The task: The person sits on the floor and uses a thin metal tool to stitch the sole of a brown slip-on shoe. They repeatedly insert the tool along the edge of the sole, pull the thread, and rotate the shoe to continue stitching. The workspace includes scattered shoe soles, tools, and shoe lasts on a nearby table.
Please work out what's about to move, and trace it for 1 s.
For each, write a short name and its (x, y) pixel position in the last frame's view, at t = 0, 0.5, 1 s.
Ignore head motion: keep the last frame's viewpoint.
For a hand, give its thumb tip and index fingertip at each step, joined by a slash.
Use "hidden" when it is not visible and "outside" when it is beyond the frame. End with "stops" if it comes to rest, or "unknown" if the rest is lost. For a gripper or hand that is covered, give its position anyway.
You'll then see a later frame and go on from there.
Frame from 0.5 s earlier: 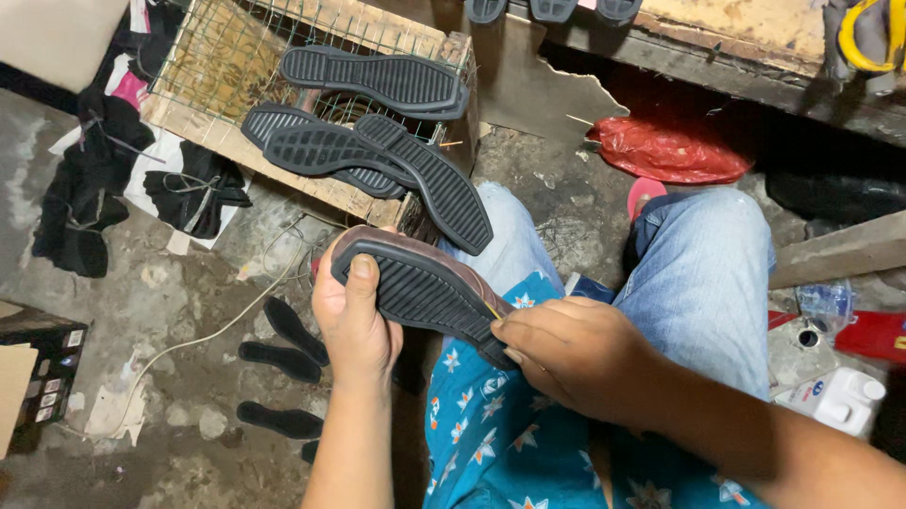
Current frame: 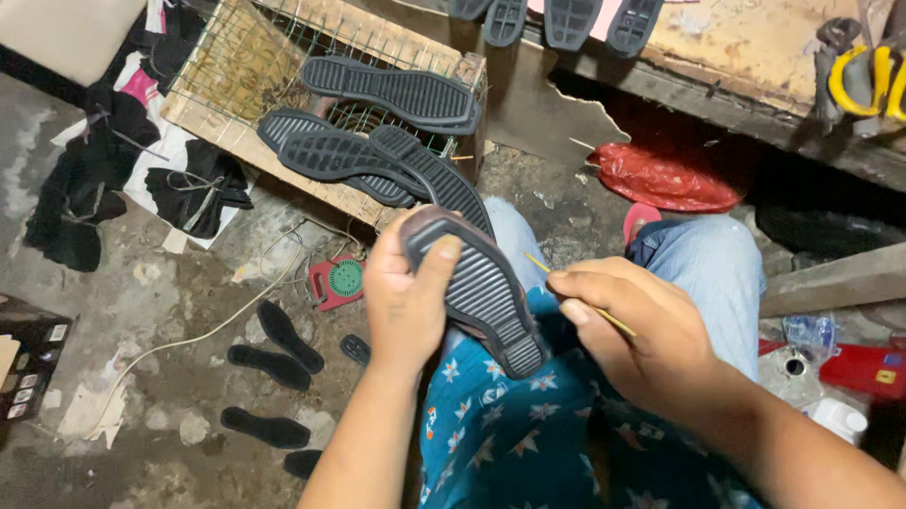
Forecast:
brown slip-on shoe with black sole: (474, 290) (532, 274) (547, 260)
thin yellow stitching tool: (580, 296) (605, 280) (579, 273)
left hand: (453, 244)/(443, 217) (564, 221)/(526, 188) (577, 227)/(546, 191)
right hand: (572, 312)/(560, 285) (589, 287)/(580, 266) (566, 278)/(562, 260)

